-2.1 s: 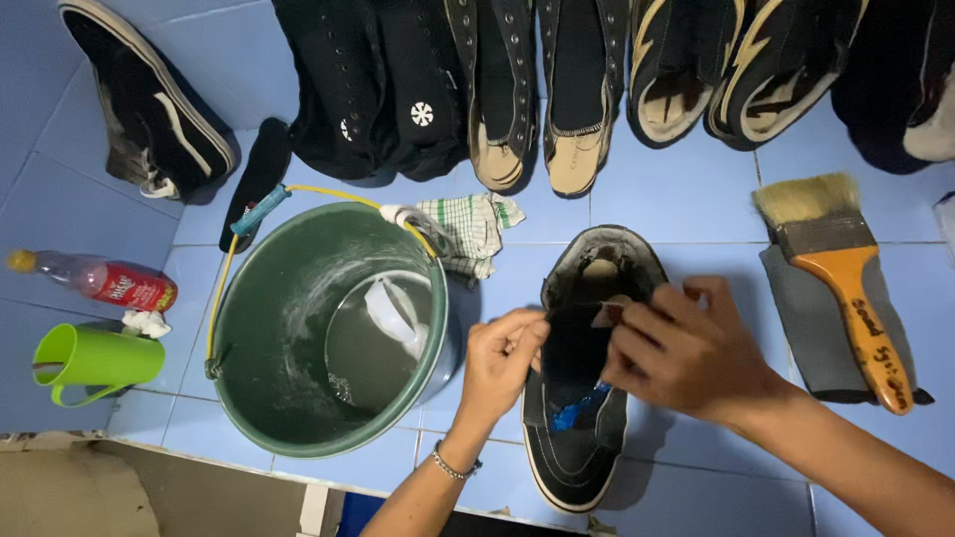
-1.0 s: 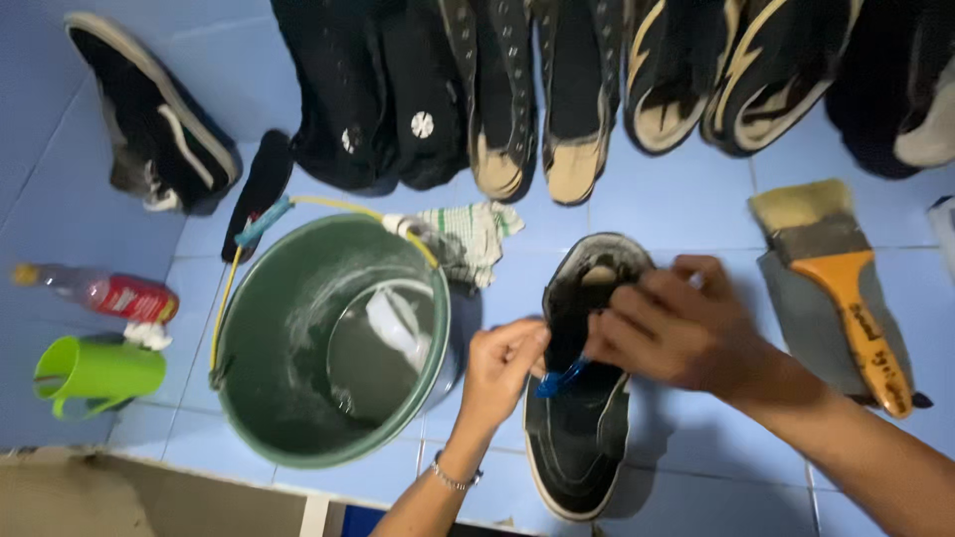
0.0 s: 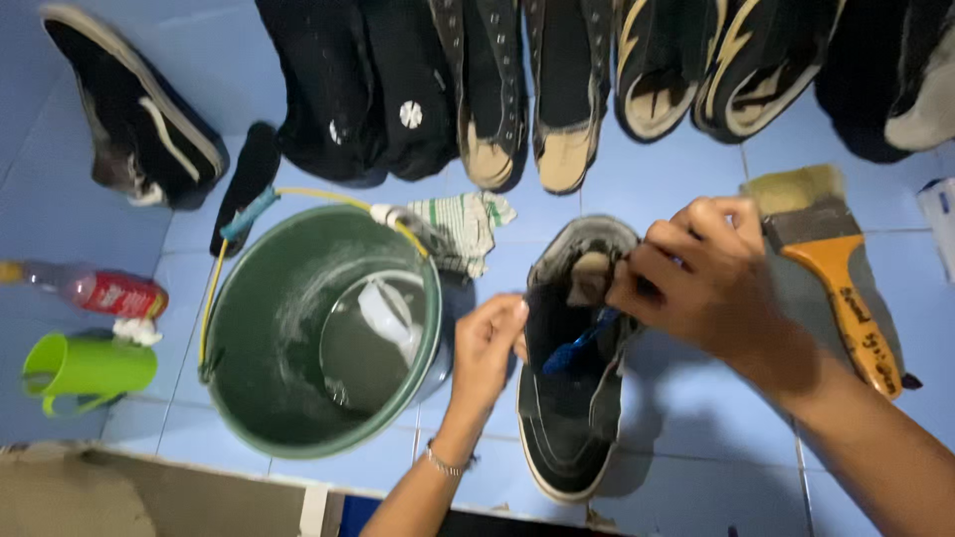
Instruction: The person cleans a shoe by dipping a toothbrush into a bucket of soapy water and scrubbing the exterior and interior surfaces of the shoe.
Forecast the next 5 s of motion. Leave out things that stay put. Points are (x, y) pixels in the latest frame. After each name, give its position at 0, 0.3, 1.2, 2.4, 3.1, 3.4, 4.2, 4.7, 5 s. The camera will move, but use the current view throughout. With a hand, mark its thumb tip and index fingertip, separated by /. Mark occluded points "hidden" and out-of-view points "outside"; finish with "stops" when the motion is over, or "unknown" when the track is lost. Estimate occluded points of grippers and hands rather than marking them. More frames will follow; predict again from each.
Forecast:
blue toothbrush: (600, 324) (609, 343) (311, 309) hidden hidden (385, 365) (323, 340) (342, 313) (341, 274)
left hand: (523, 313)/(536, 314) (533, 314)/(544, 320) (302, 488)/(314, 460) (301, 480)/(320, 452) (296, 480)/(320, 453) (298, 480)/(320, 454) (300, 482)/(323, 453) stops
right hand: (593, 304)/(632, 292) (635, 277)/(663, 302) (387, 300)/(349, 285) (407, 343)/(412, 347) (359, 319)/(348, 336) (398, 349)/(399, 347) (323, 331)/(354, 330) (384, 284)/(377, 300) (350, 282)/(380, 276)

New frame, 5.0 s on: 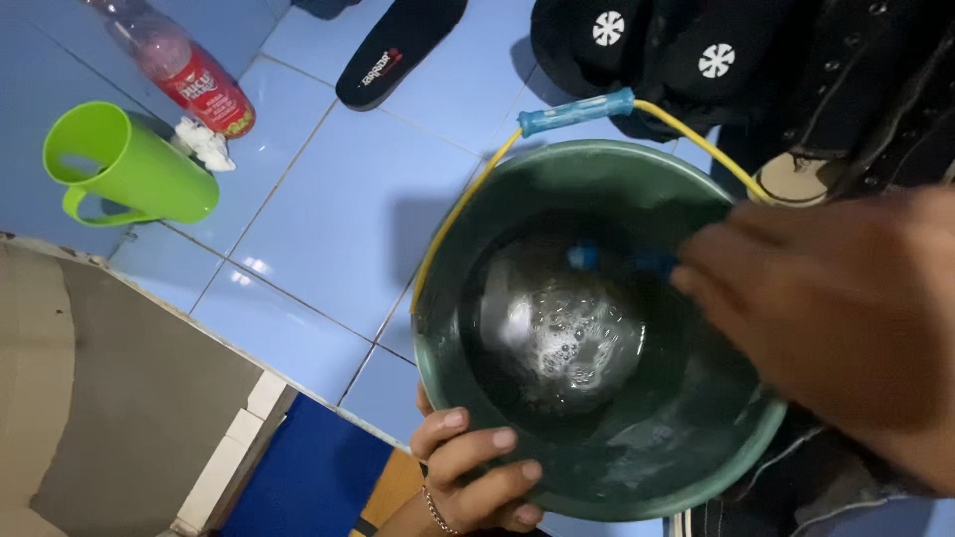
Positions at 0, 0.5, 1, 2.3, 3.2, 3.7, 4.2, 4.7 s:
blue toothbrush: (654, 263) (704, 358) outside outside outside outside outside outside
black high-top sneaker with red tongue label: (806, 477) (806, 477) (806, 477) (863, 491) stops
green bucket with yellow handle: (600, 328) (583, 318) (588, 302) stops
left hand: (519, 521)/(533, 480) (507, 515)/(503, 479) (790, 530)/(810, 530) (869, 420)/(852, 433) (857, 422)/(842, 435) (861, 425)/(844, 440) (862, 429)/(835, 449) (858, 431)/(836, 449)
right hand: (675, 284)/(734, 302) (768, 384)/(762, 379) outside outside outside outside outside outside

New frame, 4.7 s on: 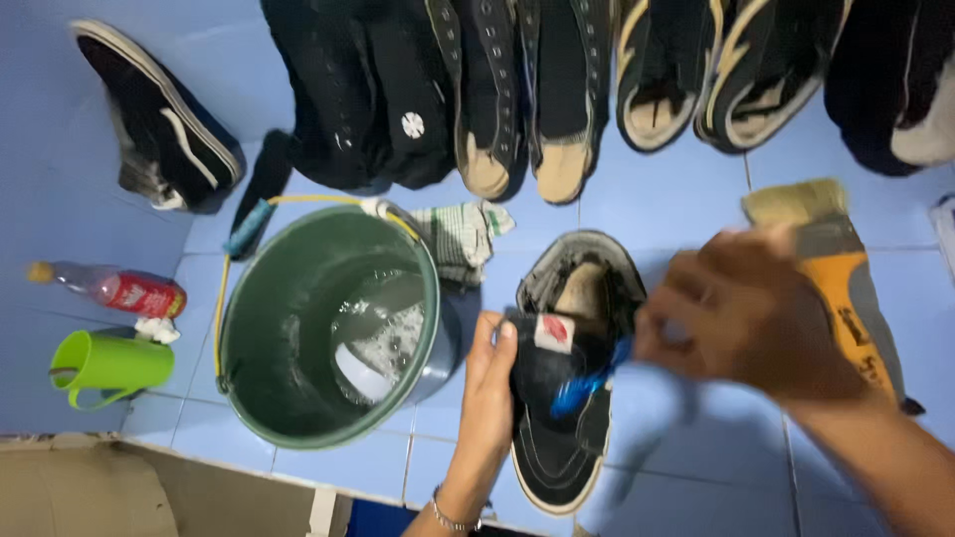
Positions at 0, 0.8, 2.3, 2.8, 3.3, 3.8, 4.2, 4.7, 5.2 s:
blue toothbrush: (616, 359) (639, 319) (562, 310) (582, 361) (589, 355) (584, 340) (576, 299) (554, 321) (646, 327)
left hand: (505, 330)/(511, 349) (505, 328)/(523, 338) (486, 363)/(501, 404) (485, 348)/(524, 338) (480, 339)/(517, 330) (487, 343)/(521, 349) (485, 350)/(497, 384) (486, 360)/(520, 350) (497, 362)/(531, 355)
right hand: (650, 300)/(673, 302) (688, 264)/(703, 285) (595, 256)/(626, 273) (623, 279)/(654, 292) (630, 276)/(658, 295) (631, 264)/(667, 291) (601, 261)/(640, 288) (585, 263)/(622, 290) (708, 253)/(709, 295)

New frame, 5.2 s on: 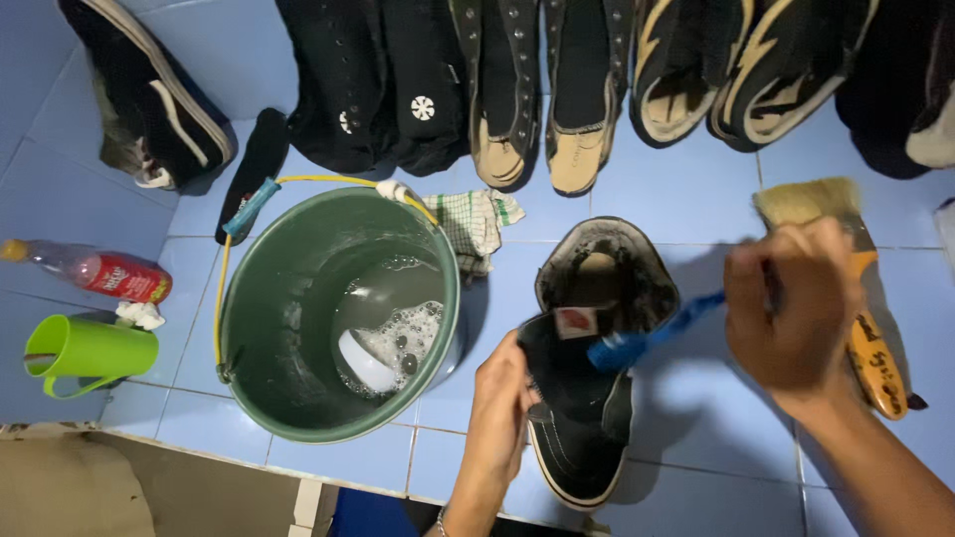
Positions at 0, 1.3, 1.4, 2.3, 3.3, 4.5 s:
blue toothbrush: (679, 322) (617, 378) (622, 355) (623, 387) (658, 350) (652, 372)
black high-top sneaker with red tongue label: (588, 364) (594, 393) (592, 391) (596, 386) (605, 383) (607, 386)
right hand: (749, 249)/(747, 292) (640, 381)/(676, 370) (643, 368)/(691, 360) (651, 375)/(701, 363) (679, 353)/(737, 346) (652, 367)/(711, 337)

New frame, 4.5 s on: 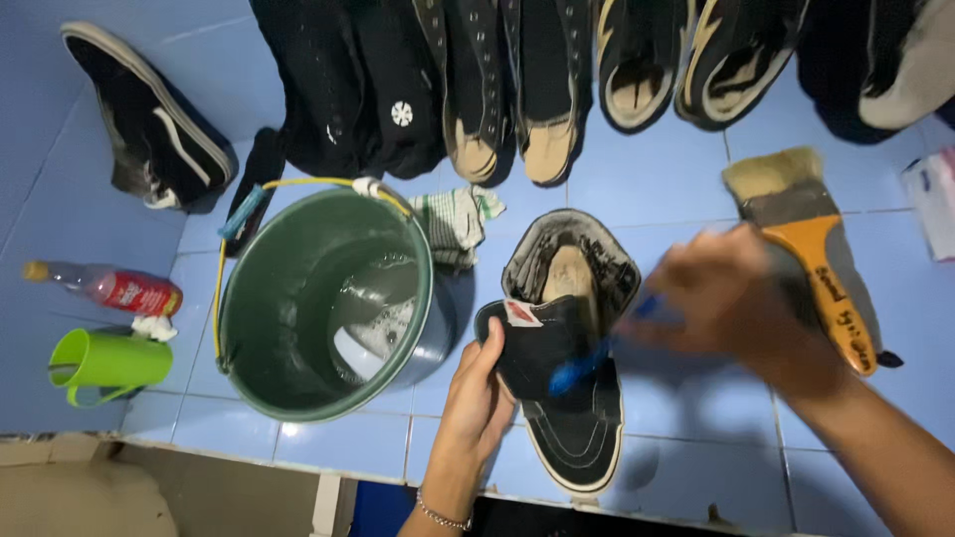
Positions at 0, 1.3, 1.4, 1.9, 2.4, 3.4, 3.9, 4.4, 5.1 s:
blue toothbrush: (615, 337) (607, 376) (638, 322) (609, 324) (571, 338) (640, 227) (322, 266) (381, 339) (329, 266)
left hand: (502, 323)/(536, 315) (498, 330)/(540, 323) (496, 332)/(537, 326) (497, 326)/(540, 318) (483, 323)/(539, 315) (464, 358)/(512, 328) (383, 506)/(364, 484) (299, 436)/(307, 397) (278, 429)/(300, 397)
right hand: (614, 332)/(668, 300) (618, 363)/(685, 341) (632, 346)/(698, 324) (620, 316)/(685, 294) (574, 334)/(651, 311) (666, 244)/(678, 277) (384, 266)/(356, 245) (387, 335)/(412, 319) (340, 270)/(345, 270)

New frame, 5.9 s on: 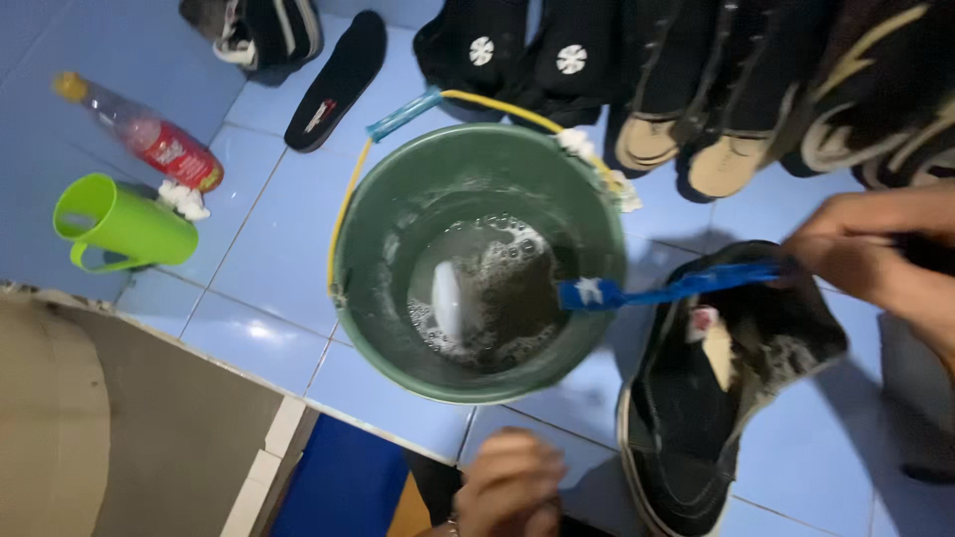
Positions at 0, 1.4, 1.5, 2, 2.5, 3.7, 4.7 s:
blue toothbrush: (686, 285) (799, 328) (781, 359) (806, 337) (801, 343) (787, 332) (802, 331)
black high-top sneaker with red tongue label: (704, 385) (707, 392) (709, 392) (715, 393) (723, 400) (724, 410) (721, 399)
left hand: (551, 519)/(554, 488) (639, 343)/(682, 362) (633, 336)/(686, 361) (658, 348)/(683, 367) (711, 349)/(713, 371) (685, 341)/(691, 346) (681, 334)/(677, 322)
right hand: (797, 250)/(790, 300) (868, 327)/(892, 331) (823, 370)/(829, 336) (852, 341)/(903, 331) (841, 334)/(882, 316) (819, 298)/(853, 278) (861, 295)/(869, 283)

